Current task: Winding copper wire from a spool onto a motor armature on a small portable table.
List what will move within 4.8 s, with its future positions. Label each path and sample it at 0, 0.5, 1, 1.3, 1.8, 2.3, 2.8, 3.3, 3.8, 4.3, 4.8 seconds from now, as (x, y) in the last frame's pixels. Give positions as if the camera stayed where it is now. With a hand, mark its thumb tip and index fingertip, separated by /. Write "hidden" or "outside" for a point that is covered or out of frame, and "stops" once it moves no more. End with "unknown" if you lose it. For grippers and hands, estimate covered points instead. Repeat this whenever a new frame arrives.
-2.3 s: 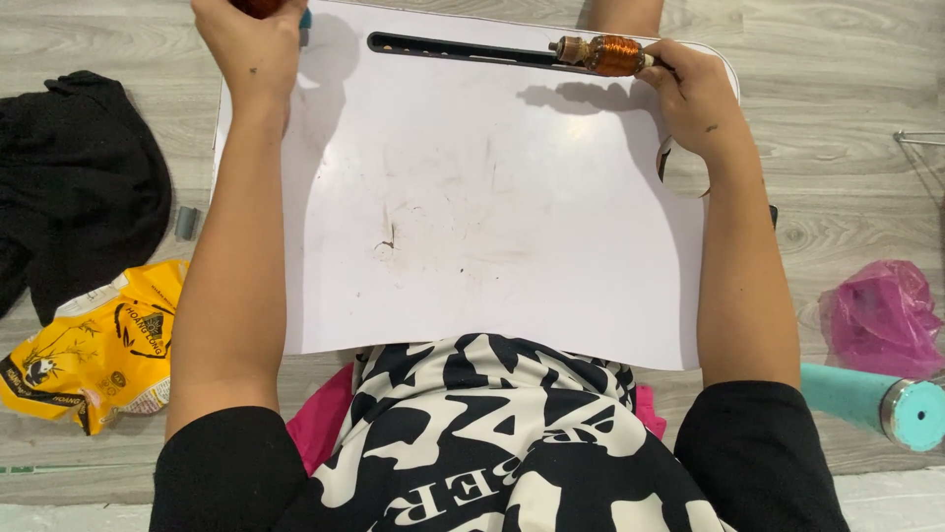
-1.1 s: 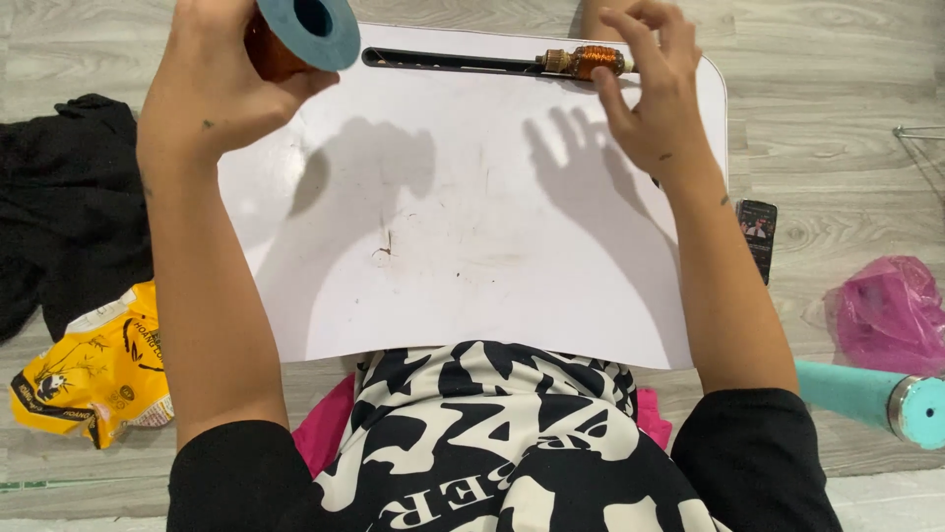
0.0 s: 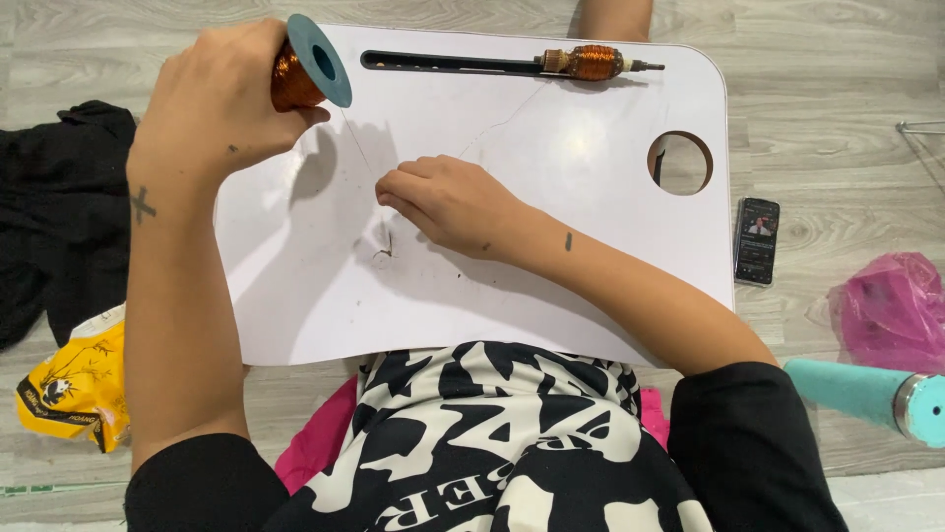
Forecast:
copper wire spool with teal flanges: (300, 71) (414, 147) (417, 69) (418, 80) (460, 127) (455, 122) (428, 89) (388, 71) (362, 56) (335, 40) (361, 59)
copper-wound motor armature: (595, 62) (595, 62) (595, 62) (595, 62) (595, 62) (595, 62) (589, 71) (586, 64) (590, 65) (557, 71) (553, 57)
left hand: (315, 114)/(289, 63) (397, 149)/(405, 111) (421, 101)/(419, 22) (401, 92)/(414, 49) (451, 102)/(459, 101) (450, 124)/(467, 89) (437, 120)/(433, 58) (412, 101)/(395, 34) (392, 72)/(370, 29) (369, 53)/(340, 3) (403, 77)/(363, 14)
right hand: (393, 199)/(389, 194) (445, 97)/(432, 100) (455, 133)/(448, 135) (455, 131)/(452, 132) (490, 91)/(483, 89) (579, 43)/(552, 22) (612, 96)/(597, 52) (607, 88)/(592, 47) (610, 91)/(591, 48) (585, 89)/(568, 39) (594, 66)/(574, 16)

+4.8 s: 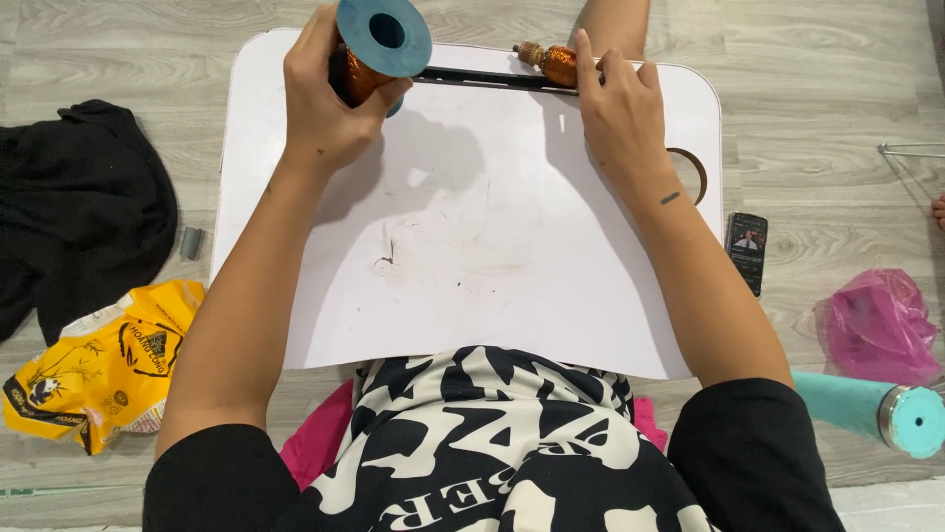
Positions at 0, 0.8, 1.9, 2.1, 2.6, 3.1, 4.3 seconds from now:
copper wire spool with teal flanges: (375, 61) (397, 74) (256, 16) (255, 17) (218, 7) (205, 9) (122, 11)
copper-wound motor armature: (563, 65) (577, 48) (590, 90) (607, 55) (631, 85) (652, 39) (672, 72)
left hand: (415, 80)/(381, 17) (443, 99)/(413, 31) (297, 9)/outside (294, 10)/outside outside outside outside
right hand: (599, 76)/(581, 27) (590, 81)/(597, 29) (601, 106)/(601, 69) (618, 78)/(621, 43) (660, 86)/(634, 62) (678, 45)/(652, 38) (699, 32)/(681, 81)

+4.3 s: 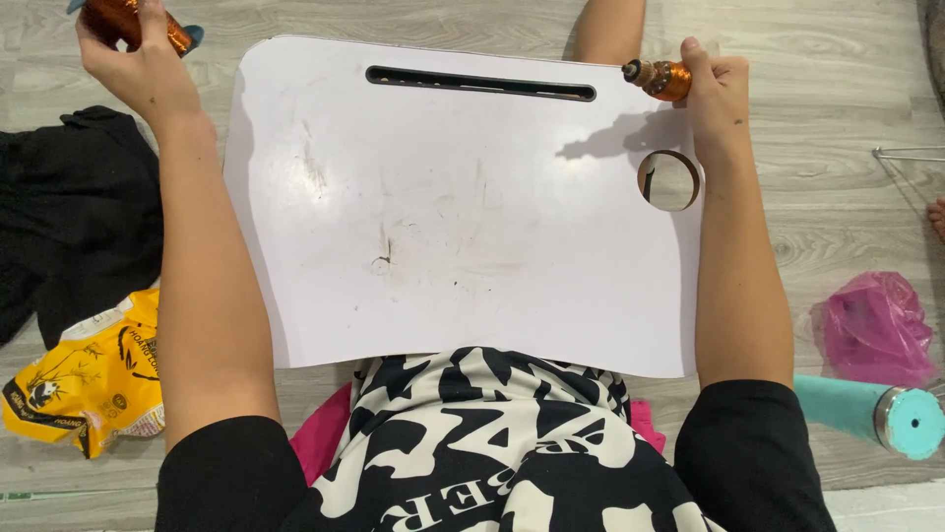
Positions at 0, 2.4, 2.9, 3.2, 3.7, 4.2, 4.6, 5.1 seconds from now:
copper wire spool with teal flanges: (133, 22) hidden hidden hidden (299, 13) (390, 62) (394, 99) (401, 129)
copper-wound motor armature: (667, 80) (646, 91) (615, 86) (594, 60) stops
right hand: (693, 42)/(677, 89) (638, 88)/(636, 70) (596, 109)/(601, 69) (620, 105)/(627, 53) (717, 295)/(702, 301) (713, 329)/(701, 334) (695, 340)/(685, 344) (709, 349)/(696, 353)

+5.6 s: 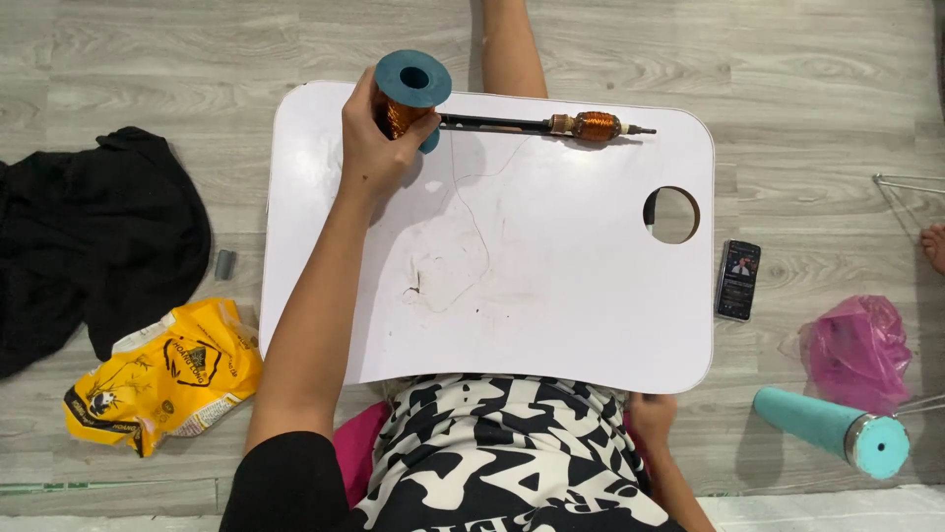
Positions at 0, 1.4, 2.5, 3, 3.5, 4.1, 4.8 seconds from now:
copper wire spool with teal flanges: (411, 103) (450, 182) (459, 193) (477, 211) (466, 196) (485, 249) (444, 142)
left hand: (436, 118)/(416, 82) (482, 224)/(473, 153) (441, 200)/(455, 167) (476, 208)/(475, 185) (447, 193)/(459, 172) (486, 239)/(501, 219) (471, 161)/(453, 117)
right hand: (702, 373)/(687, 375) (517, 207)/(482, 142) (511, 211)/(498, 217) (502, 206)/(493, 222) (505, 228)/(509, 240) (516, 189)/(514, 198) (525, 204)/(521, 165)

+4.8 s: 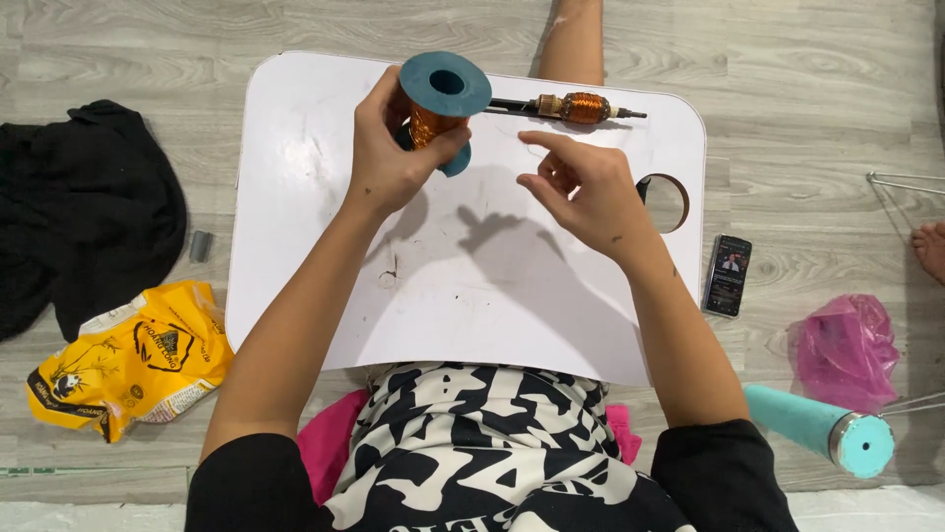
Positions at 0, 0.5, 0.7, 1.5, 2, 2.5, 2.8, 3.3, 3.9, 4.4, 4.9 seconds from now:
copper wire spool with teal flanges: (439, 114) (445, 123) (449, 137) (433, 141) (437, 151) (433, 149) (436, 149) (430, 144) (387, 118) (371, 111) (372, 110)
left hand: (467, 135)/(447, 87) (471, 146)/(453, 100) (476, 161)/(455, 109) (471, 153)/(455, 119) (476, 166)/(469, 139) (466, 163)/(462, 133) (471, 163)/(465, 133) (464, 152)/(459, 126) (418, 120)/(412, 98) (401, 110)/(393, 90) (401, 109)/(389, 87)
right hand: (523, 181)/(519, 140) (592, 160)/(577, 113) (610, 168)/(591, 120) (574, 153)/(564, 136) (564, 155)/(550, 157) (547, 170)/(558, 165) (534, 191)/(534, 191) (511, 224)/(497, 221) (515, 215)/(506, 215) (542, 217)/(523, 213) (529, 186)/(548, 187)

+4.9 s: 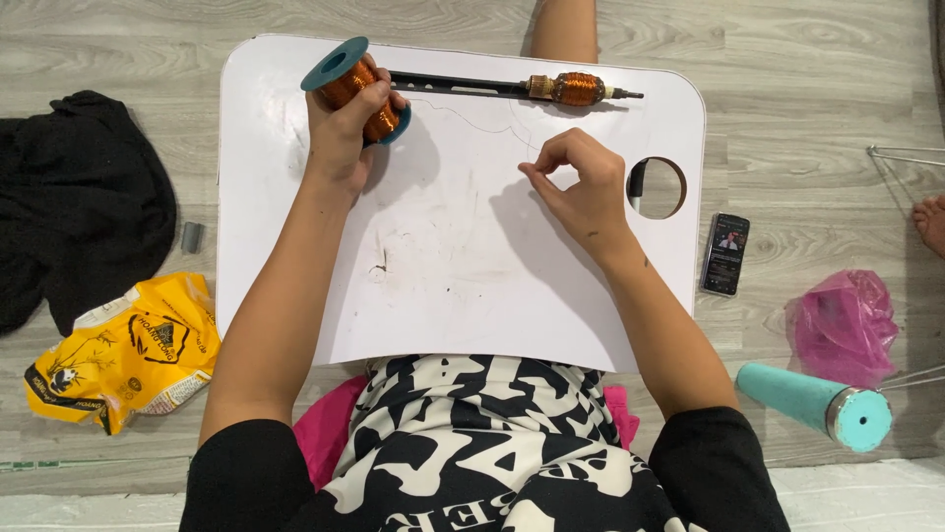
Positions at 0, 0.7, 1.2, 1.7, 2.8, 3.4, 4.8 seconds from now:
copper wire spool with teal flanges: (357, 92) (294, 61) (261, 61) (251, 59) (338, 122) (296, 97) (432, 144)
left hand: (388, 89)/(374, 66) (339, 59)/(321, 47) (308, 53)/(280, 39) (304, 58)/(273, 45) (385, 148)/(363, 121) (346, 110)/(321, 80) (451, 185)/(443, 138)
right hand: (524, 168)/(543, 168) (515, 175)/(512, 170) (531, 165)/(529, 161) (525, 167)/(524, 156) (444, 190)/(472, 225) (518, 199)/(538, 225) (482, 193)/(478, 187)

